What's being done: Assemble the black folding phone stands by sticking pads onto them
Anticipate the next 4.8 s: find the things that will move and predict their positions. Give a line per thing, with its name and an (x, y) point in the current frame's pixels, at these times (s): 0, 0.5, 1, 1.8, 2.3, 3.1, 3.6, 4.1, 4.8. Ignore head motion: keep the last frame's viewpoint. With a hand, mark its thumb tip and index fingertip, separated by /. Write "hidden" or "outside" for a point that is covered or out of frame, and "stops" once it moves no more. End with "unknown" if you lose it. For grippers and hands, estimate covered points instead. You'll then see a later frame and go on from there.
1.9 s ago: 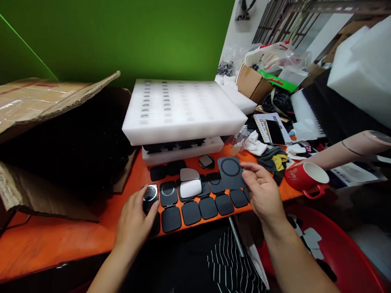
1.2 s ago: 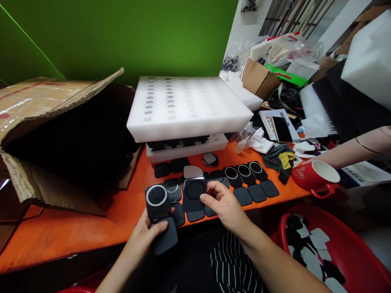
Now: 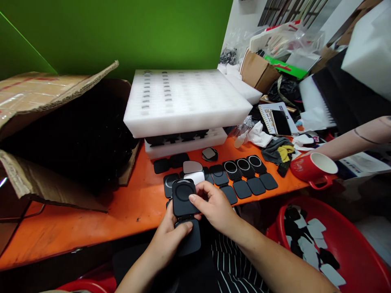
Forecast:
black folding phone stand: (186, 219) (187, 219) (184, 220) (151, 197) stops
black square pad with ring: (185, 197) (185, 197) (182, 199) (154, 184) stops
black square pad with ring: hidden hidden hidden hidden hidden hidden hidden (237, 134) (194, 176)
white pad backing sheet: (194, 172) (194, 172) (194, 172) (194, 172) (253, 205) hidden hidden hidden hidden
white pad backing sheet: hidden hidden hidden hidden hidden hidden hidden (240, 133) (196, 182)
left hand: (193, 222)/(186, 198) (192, 222)/(187, 198) (191, 209)/(187, 200) (157, 193)/(148, 182) (177, 196)/(177, 185) (229, 217)/(231, 213) unknown
right hand: (190, 196)/(193, 196) (191, 197)/(194, 197) (180, 197)/(188, 190) (210, 177)/(207, 173) (258, 195)/(255, 200) (257, 189)/(251, 191) unknown

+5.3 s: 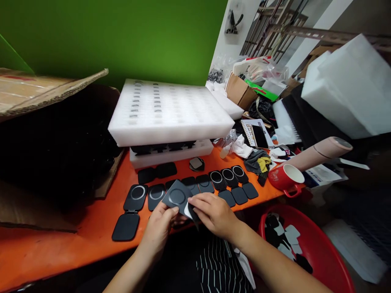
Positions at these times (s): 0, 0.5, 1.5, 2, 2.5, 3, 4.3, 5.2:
black folding phone stand: (222, 190) (222, 190) (198, 211) (186, 227) (188, 228) (188, 229) (187, 230) (137, 224)
black square pad with ring: (194, 212) (211, 204) (221, 183) (190, 207) (185, 207) (185, 208) (185, 208) (135, 204)
black square pad with ring: (177, 197) (182, 205) hidden hidden hidden hidden hidden (179, 195)
white pad backing sheet: (186, 207) (192, 214) hidden hidden hidden hidden hidden (187, 206)
left hand: (180, 207)/(178, 203) (184, 215)/(176, 220) (203, 217)/(202, 202) (193, 234)/(190, 209) (192, 237)/(190, 208) (193, 238)/(192, 209) (195, 229)/(192, 210) (143, 203)/(135, 195)
right hand: (196, 212)/(186, 206) (216, 212)/(209, 213) (212, 208)/(212, 204) (193, 204)/(195, 206) (188, 204)/(192, 206) (188, 205)/(192, 207) (188, 207)/(192, 210) (183, 201)/(189, 183)

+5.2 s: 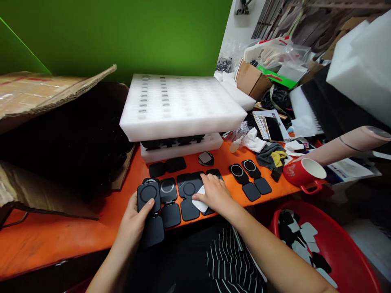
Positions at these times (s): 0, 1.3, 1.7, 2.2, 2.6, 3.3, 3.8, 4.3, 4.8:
black folding phone stand: (151, 215) (174, 227) (176, 176) (142, 177) stops
black square pad with ring: (148, 196) hidden (189, 171) (153, 171) stops
black square pad with ring: (189, 189) (179, 198) (146, 215) (159, 226) (159, 198) (188, 208) (224, 183) (257, 168) (248, 165)
white pad backing sheet: (198, 200) (190, 210) (147, 231) (160, 242) (166, 211) (193, 223) (201, 207) (200, 199) (200, 199)
left hand: (155, 196)/(148, 188) (183, 203)/(184, 202) (143, 220)/(145, 213) (158, 223)/(160, 222) (163, 206)/(160, 196) (187, 216)/(191, 219) (196, 210)/(194, 210) (191, 197)/(186, 182) (201, 208)/(201, 195)
right hand: (194, 195)/(199, 177) (185, 193)/(190, 198) (196, 168)/(201, 176) (162, 176)/(158, 177) (174, 193)/(174, 180) (192, 208)/(185, 209) (236, 178)/(232, 182) (266, 175)/(264, 167) (244, 189)/(251, 170)

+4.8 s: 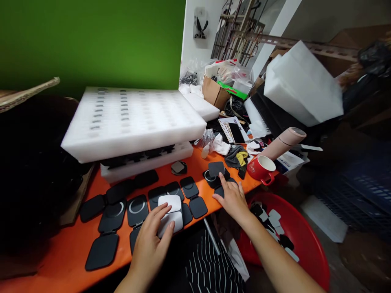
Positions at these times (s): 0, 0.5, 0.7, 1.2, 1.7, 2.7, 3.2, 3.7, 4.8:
black folding phone stand: (217, 186) (172, 222) (168, 229) (166, 235) (166, 236) (142, 229) (149, 227) (160, 236) (164, 234)
black square pad with ring: (216, 169) (187, 189) (181, 204) (163, 214) (163, 215) (147, 249) (159, 238) (159, 215) (161, 214)
left hand: (171, 223)/(171, 209) (181, 217)/(182, 204) (178, 237)/(178, 215) (175, 245)/(174, 218) (176, 246)/(174, 220) (157, 216)/(151, 210) (161, 221)/(156, 211) (170, 243)/(168, 218) (174, 242)/(171, 220)
right hand: (215, 192)/(219, 174) (192, 208)/(194, 194) (187, 205)/(190, 205) (171, 212)/(176, 213) (171, 212)/(177, 214) (158, 237)/(165, 212) (167, 244)/(164, 239) (166, 213)/(170, 215) (167, 214)/(172, 216)

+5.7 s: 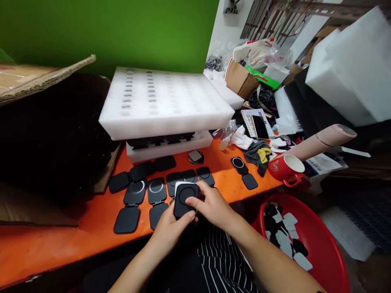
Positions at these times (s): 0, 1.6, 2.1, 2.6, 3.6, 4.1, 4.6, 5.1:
black folding phone stand: (187, 218) (229, 187) stops
black square pad with ring: (186, 199) (222, 177) stops
black square pad with ring: hidden hidden (208, 140) (209, 141) (179, 180) (263, 159) (213, 177) (265, 165)
backing sheet with black pads: hidden hidden (207, 140) (207, 143) (182, 186) (210, 145) (208, 141) (208, 141)
left hand: (195, 211)/(193, 208) (199, 211)/(200, 204) (197, 190)/(198, 185) (192, 192)/(195, 190) (189, 193)/(189, 194) (218, 156)/(212, 163) (198, 178)/(209, 183) (207, 198)/(203, 186)

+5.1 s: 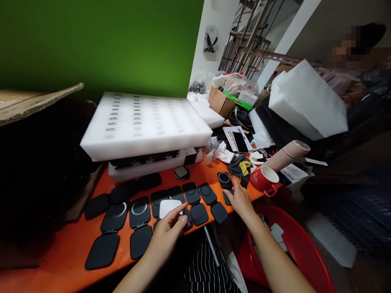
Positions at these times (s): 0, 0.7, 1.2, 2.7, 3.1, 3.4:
black folding phone stand: (229, 189) (170, 223) (162, 234) (164, 235) stops
black square pad with ring: (243, 178) (194, 187) (163, 213) stops
left hand: (189, 216)/(187, 204) (183, 227)/(184, 208) (175, 241)/(176, 218) stops
right hand: (227, 189)/(232, 177) (195, 204)/(198, 197) (173, 213)/(179, 218) (174, 215)/(178, 220) stops

